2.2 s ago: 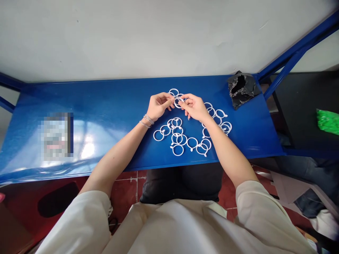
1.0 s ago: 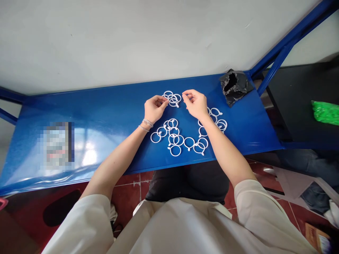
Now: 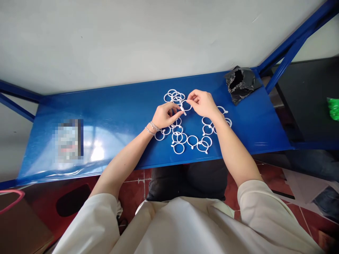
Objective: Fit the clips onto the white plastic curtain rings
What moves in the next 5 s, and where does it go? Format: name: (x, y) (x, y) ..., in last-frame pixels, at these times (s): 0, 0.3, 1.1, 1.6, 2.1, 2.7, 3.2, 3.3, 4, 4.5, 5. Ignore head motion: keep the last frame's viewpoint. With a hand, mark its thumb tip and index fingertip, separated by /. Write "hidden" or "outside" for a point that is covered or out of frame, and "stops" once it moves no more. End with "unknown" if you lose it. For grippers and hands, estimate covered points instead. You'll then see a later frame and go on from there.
white plastic curtain ring: (186, 105) (185, 104) (186, 100) (188, 99) (177, 104) (177, 107) (175, 105) (175, 106) (176, 102) stops
white plastic curtain ring: hidden (181, 108) (179, 107) (173, 113) (171, 110) (170, 111) (170, 110) (170, 110) (167, 110) (171, 110) (170, 107)
left hand: (184, 112)/(180, 110) (185, 113)/(178, 109) (179, 110)/(176, 111) (179, 109)/(176, 110) (178, 107)/(176, 107) (181, 109)/(178, 111) (177, 108)/(172, 111) (178, 109)/(172, 112) (176, 100)/(173, 110) (179, 103)/(178, 107) (178, 101)/(174, 106)
right hand: (185, 101)/(188, 101) (183, 99)/(183, 101) (183, 93)/(185, 95) (182, 95)/(185, 97) (176, 106)/(181, 105) (178, 109)/(180, 108) (171, 108)/(176, 110) (171, 108)/(178, 111) (178, 86)/(183, 105) (173, 103)/(177, 94) (170, 109)/(174, 97)

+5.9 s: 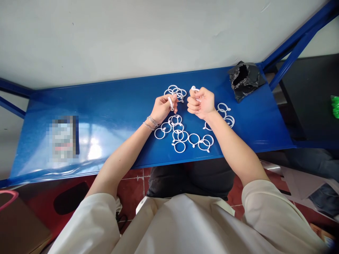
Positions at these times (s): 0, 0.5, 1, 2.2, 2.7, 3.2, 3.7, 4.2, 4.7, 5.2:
white plastic curtain ring: (195, 90) (190, 95) (182, 103) (190, 92) (186, 93) (184, 91) (183, 85) stops
white plastic curtain ring: (171, 103) (172, 104) (171, 106) (171, 99) (166, 104) (167, 104) (170, 96) (177, 100) (180, 104) (178, 106)
left hand: (178, 95)/(176, 103) (179, 96)/(178, 102) (182, 102)/(180, 103) (176, 88)/(177, 101) (176, 91)/(175, 108) (180, 93)/(178, 104) (178, 93)/(177, 100) (185, 104)/(181, 105) (182, 102)/(179, 106) (182, 100)/(170, 112)
right hand: (189, 85)/(199, 96) (184, 98)/(192, 100) (174, 107)/(185, 106) (190, 80)/(188, 92) (179, 92)/(185, 96) (181, 94)/(188, 90) (177, 96)/(181, 96) (175, 98)/(180, 100) (176, 101)/(182, 106) (174, 99)/(184, 110)

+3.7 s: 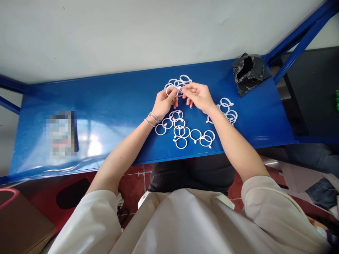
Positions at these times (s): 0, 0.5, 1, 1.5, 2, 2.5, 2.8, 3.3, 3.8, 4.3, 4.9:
white plastic curtain ring: (172, 91) (179, 95) (182, 100) (180, 102) (178, 98) (176, 97) (179, 98) (175, 96) (182, 99) (185, 99) (197, 85)
left hand: (180, 87)/(178, 96) (187, 100)/(183, 101) (184, 97)/(181, 101) (184, 95)/(171, 107) (177, 82)/(165, 101) (177, 86)/(173, 101) (182, 94)/(178, 102) (180, 92)/(176, 93) (180, 89)/(178, 95) (181, 93)/(178, 99) (186, 109)/(183, 107)
right hand: (179, 91)/(182, 91) (177, 93)/(181, 95) (178, 96)/(184, 102) (176, 94)/(186, 105) (176, 85)/(182, 99) (176, 89)/(180, 97) (176, 90)/(180, 93) (174, 95)/(175, 93) (173, 103)/(180, 95) (177, 102)/(183, 105) (186, 85)/(191, 83)

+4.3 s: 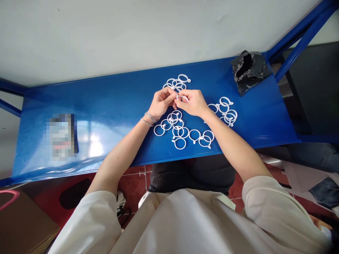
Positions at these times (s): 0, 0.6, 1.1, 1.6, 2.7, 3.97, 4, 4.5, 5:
white plastic curtain ring: (183, 98) (195, 83) (189, 87) (188, 89) hidden hidden hidden hidden hidden
white plastic curtain ring: (172, 118) (172, 118) (172, 118) (172, 118) (179, 97) (180, 91) (180, 90) (178, 91) (176, 90)
left hand: (178, 92)/(176, 98) (184, 108)/(181, 107) (175, 115)/(179, 113) (176, 109)/(178, 107) (177, 97)/(175, 98) (179, 98)/(174, 99) (179, 98)/(174, 99) (179, 97)/(175, 100) (176, 100)/(176, 104)
right hand: (175, 101)/(181, 105) (184, 84)/(189, 82) (183, 91)/(186, 78) (183, 91)/(185, 79) (173, 96)/(178, 101) (177, 96)/(180, 101) (176, 97)/(180, 101) (175, 97)/(180, 102) (171, 98)/(179, 106)

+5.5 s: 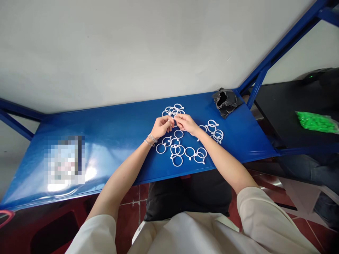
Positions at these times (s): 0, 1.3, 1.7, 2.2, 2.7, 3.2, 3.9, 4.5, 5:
left hand: (174, 123)/(173, 125) (174, 119)/(174, 119) (175, 120)/(173, 120) (176, 120)/(174, 124) (176, 120)/(175, 117) (176, 117)/(172, 118) (179, 125)/(173, 123) (181, 126)/(175, 124) (176, 119)/(170, 120)

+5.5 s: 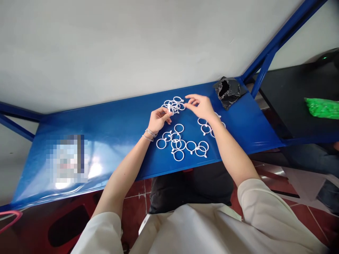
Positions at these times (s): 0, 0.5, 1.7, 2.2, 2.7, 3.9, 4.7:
white plastic curtain ring: (202, 121) (200, 119) (176, 116) (176, 117) stops
left hand: (175, 112)/(169, 114) (168, 104)/(166, 106) (177, 114)/(175, 117) (175, 113)/(173, 121) (176, 114)/(173, 120) (175, 114)/(175, 112) (174, 113)/(172, 115)
right hand: (184, 104)/(185, 100) (196, 119)/(199, 119) (173, 117)/(176, 116) (172, 111)/(178, 117) (170, 114)/(177, 120) (168, 110)/(177, 112) (167, 125)/(175, 115)

